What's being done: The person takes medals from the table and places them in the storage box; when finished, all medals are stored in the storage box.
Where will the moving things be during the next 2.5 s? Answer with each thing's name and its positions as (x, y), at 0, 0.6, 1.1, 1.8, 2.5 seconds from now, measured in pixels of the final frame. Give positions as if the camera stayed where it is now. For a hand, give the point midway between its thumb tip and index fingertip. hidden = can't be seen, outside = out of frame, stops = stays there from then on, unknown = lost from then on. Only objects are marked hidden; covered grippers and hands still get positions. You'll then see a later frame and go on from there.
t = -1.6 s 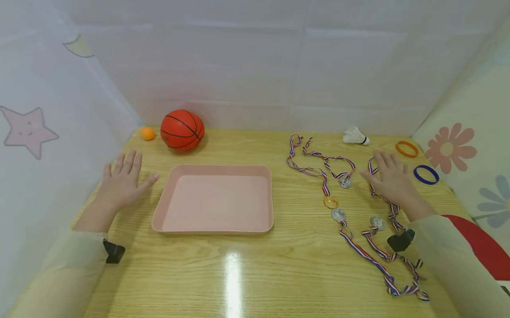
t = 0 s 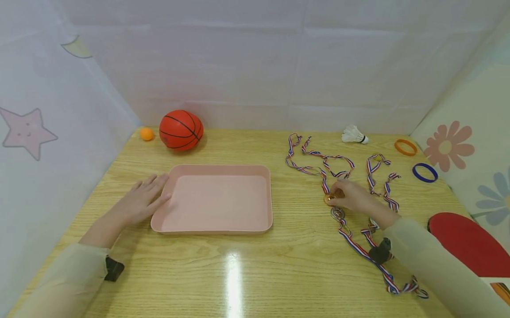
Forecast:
pink plastic tray: (214, 199) (233, 198) (251, 198) stops
gold medal with striped ribbon: (330, 200) (333, 193) (335, 190) (341, 175) (358, 135)
left hand: (163, 185) (182, 185) (198, 186) unknown
right hand: (323, 200) (327, 194) (326, 185) (333, 171) (353, 131)

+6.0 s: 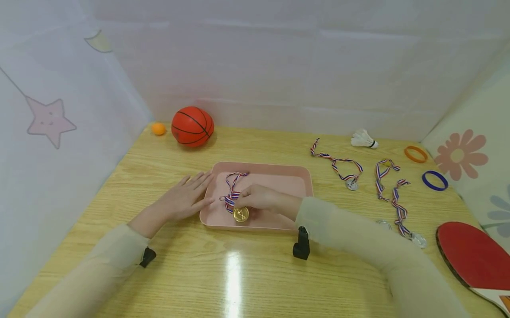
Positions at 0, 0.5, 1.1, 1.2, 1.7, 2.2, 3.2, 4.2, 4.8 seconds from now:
gold medal with striped ribbon: (241, 214) (229, 215) (214, 220) stops
right hand: (230, 208) (218, 208) (214, 217) (214, 217) (214, 216) (218, 213) (328, 179) (346, 184) (346, 182)

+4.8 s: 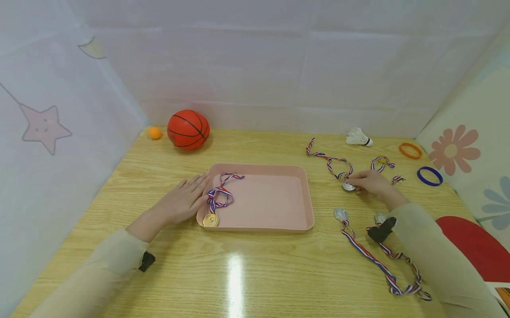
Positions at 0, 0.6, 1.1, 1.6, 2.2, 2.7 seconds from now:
silver medal with striped ribbon: (349, 185) (353, 178) (349, 172) (351, 162) (344, 141) (324, 124)
right hand: (341, 180) (344, 172) (344, 165) (343, 150) (338, 127) (320, 108)

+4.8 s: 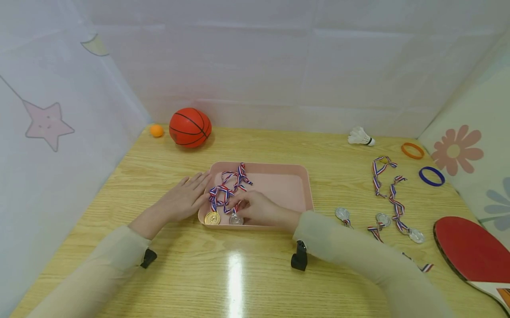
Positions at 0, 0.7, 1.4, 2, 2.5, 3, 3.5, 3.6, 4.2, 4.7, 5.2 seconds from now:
silver medal with striped ribbon: (343, 214) (343, 214) (343, 214) (343, 214) (343, 214) (343, 214) (342, 213) (343, 213) (358, 202) (362, 192) (366, 179)
right hand: (226, 213) (223, 213) (224, 214) (255, 192) (315, 192) (330, 207) (332, 213) (333, 214) (344, 198) (352, 189) (360, 174)

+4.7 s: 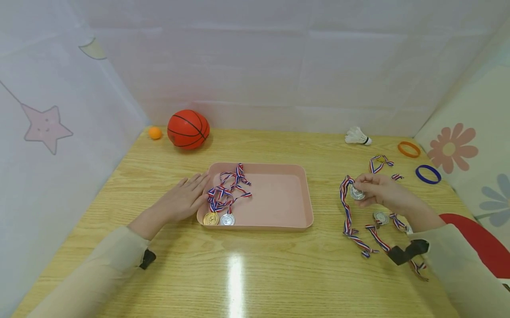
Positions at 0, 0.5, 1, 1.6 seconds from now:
silver medal with striped ribbon: (359, 191) (362, 177) (366, 164) (352, 142)
right hand: (349, 188) (356, 173) (361, 158) (349, 137)

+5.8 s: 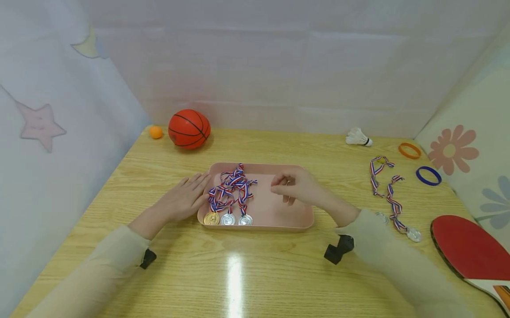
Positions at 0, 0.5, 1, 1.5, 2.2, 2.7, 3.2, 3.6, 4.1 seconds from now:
silver medal with striped ribbon: (382, 216) (382, 216) (382, 216) (382, 218) (389, 219) (392, 209) (393, 184) (391, 164) (370, 147)
right hand: (266, 189) (332, 176) (369, 194) (370, 218) (377, 220) (382, 207) (389, 180) (389, 162) (369, 142)

